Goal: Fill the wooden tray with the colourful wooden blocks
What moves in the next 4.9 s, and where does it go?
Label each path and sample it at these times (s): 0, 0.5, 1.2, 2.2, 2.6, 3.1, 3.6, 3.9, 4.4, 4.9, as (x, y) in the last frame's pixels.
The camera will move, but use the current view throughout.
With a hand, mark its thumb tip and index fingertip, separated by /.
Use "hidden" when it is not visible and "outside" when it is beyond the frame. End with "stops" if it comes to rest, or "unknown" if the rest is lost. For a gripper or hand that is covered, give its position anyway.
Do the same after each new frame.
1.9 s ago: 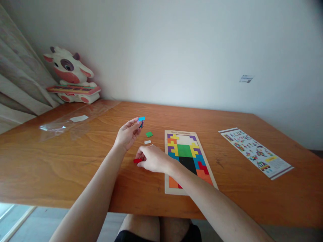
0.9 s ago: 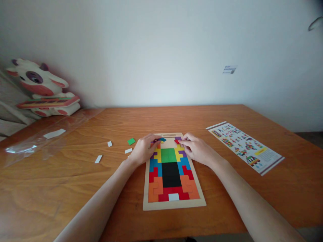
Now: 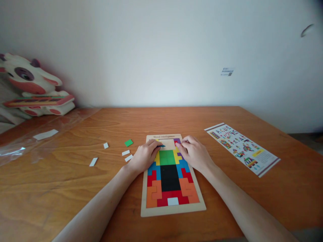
blue wooden block: (163, 146) (158, 142) (152, 134) (170, 134) (167, 134) (163, 135) (158, 139) (161, 139) stops
purple wooden block: hidden hidden (146, 139) (142, 134) (139, 131) (155, 140) (160, 147) (160, 146) hidden hidden
left hand: (159, 147)/(164, 146) (155, 147)/(158, 144) (151, 138)/(150, 138) (144, 134)/(142, 130) (141, 133)/(139, 128) (154, 142)/(154, 141) (157, 147)/(158, 144) (155, 144)/(157, 142) (153, 149)/(160, 146) (153, 150)/(159, 146)
right hand: (177, 144)/(179, 149) (176, 149)/(172, 151) (175, 130)/(174, 134) (175, 131)/(173, 132) (171, 134)/(171, 133) (166, 138)/(164, 138) (159, 145)/(159, 142) (160, 144)/(161, 143) (159, 144)/(159, 145) (162, 146)/(156, 146)

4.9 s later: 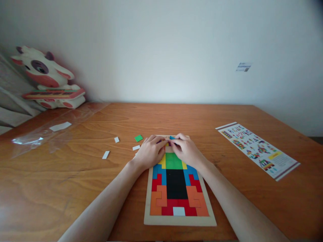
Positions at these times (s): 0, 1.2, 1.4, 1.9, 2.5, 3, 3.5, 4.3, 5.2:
blue wooden block: (172, 138) (170, 142) (170, 144) (168, 149) (169, 150) stops
green square block: (139, 138) (139, 138) (139, 138) (139, 138) (139, 138) (139, 138) (139, 140) (180, 133) (175, 143)
left hand: (164, 147)/(170, 143) (169, 142)/(167, 140) (167, 142)/(166, 141) (166, 147)/(169, 145) (167, 148)/(168, 149) (143, 138)/(141, 139) (142, 137)/(145, 136) (171, 152)/(180, 141) (169, 152)/(171, 148)
right hand: (172, 143)/(166, 143) (170, 142)/(171, 140) (172, 145)/(171, 145) (169, 150)/(170, 150) (169, 150)/(169, 151) (182, 136)/(179, 137) (183, 134)/(181, 135) (181, 135)/(178, 131) (177, 147)/(173, 147)

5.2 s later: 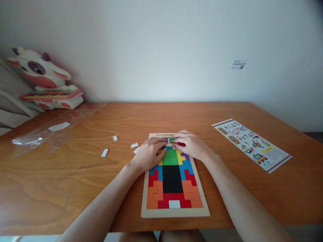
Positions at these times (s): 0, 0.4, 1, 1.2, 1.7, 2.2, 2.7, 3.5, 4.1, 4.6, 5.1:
white rectangular block: (134, 145) (134, 145) (134, 145) (134, 145) (143, 143) (154, 141) (169, 138) (175, 147) (178, 149) stops
white rectangular block: (136, 151) (136, 151) hidden hidden hidden hidden hidden hidden (171, 141) (174, 143) (174, 144)
left hand: (166, 149)/(169, 145) (165, 148)/(167, 145) (147, 140)/(145, 141) (144, 147)/(133, 146) (141, 139)/(136, 141) (164, 141)/(163, 146) (166, 140)/(162, 151) (166, 143)/(165, 143) (167, 142)/(167, 144) (166, 143)/(167, 143) (165, 144)/(167, 144)
right hand: (174, 143)/(171, 144) (175, 142)/(170, 139) (177, 137)/(172, 131) (178, 137)/(173, 131) (179, 136)/(175, 131) (169, 142)/(166, 139) (171, 142)/(169, 138) (176, 147)/(175, 147) (175, 140)/(171, 139) (175, 142)/(173, 142) (175, 146)/(170, 145)

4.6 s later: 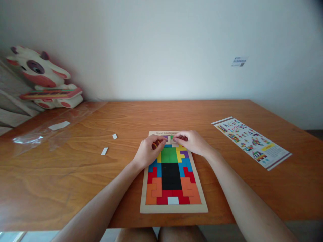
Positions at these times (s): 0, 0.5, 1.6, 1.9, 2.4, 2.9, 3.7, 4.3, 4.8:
white rectangular block: (104, 151) (104, 151) (138, 140) (148, 137) (150, 136) (152, 131) (171, 138) (166, 140) (166, 137)
small white square block: (115, 136) (115, 136) hidden hidden hidden hidden (138, 137) hidden hidden
right hand: (174, 140)/(172, 140) (174, 144)/(169, 143) (177, 137)/(172, 135) (177, 136)/(174, 134) (188, 128)/(188, 130) (180, 131)/(180, 131) (171, 139)/(170, 139) (166, 142)/(164, 142) (168, 145)/(167, 145)

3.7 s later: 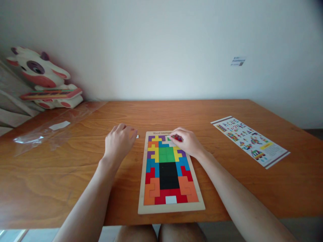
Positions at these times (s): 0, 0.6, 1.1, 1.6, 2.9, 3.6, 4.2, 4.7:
small white square block: (138, 136) hidden hidden hidden hidden (162, 139) stops
wooden puzzle tray: (168, 167) (168, 167) (168, 167) (168, 167) (168, 167) (168, 167) (165, 161) (165, 160)
left hand: (136, 131)/(134, 132) (144, 138)/(143, 140) (142, 138)/(140, 141) (137, 136)/(139, 140) (168, 144)/(170, 142) (154, 139)/(157, 132) (140, 148)/(145, 143) (131, 165)/(134, 152)
right hand: (170, 138)/(170, 138) (166, 141)/(163, 141) (168, 144)/(166, 144) (173, 141)/(165, 140) (175, 133)/(171, 132) (161, 147)/(161, 135) (186, 138)/(179, 135) (190, 159)/(190, 146)

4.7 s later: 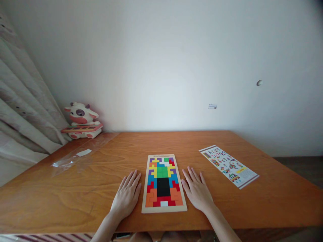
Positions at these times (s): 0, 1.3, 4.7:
left hand: (138, 185)/(140, 175) (144, 189)/(140, 177) unknown
right hand: (183, 181)/(183, 170) (178, 190)/(176, 177) unknown

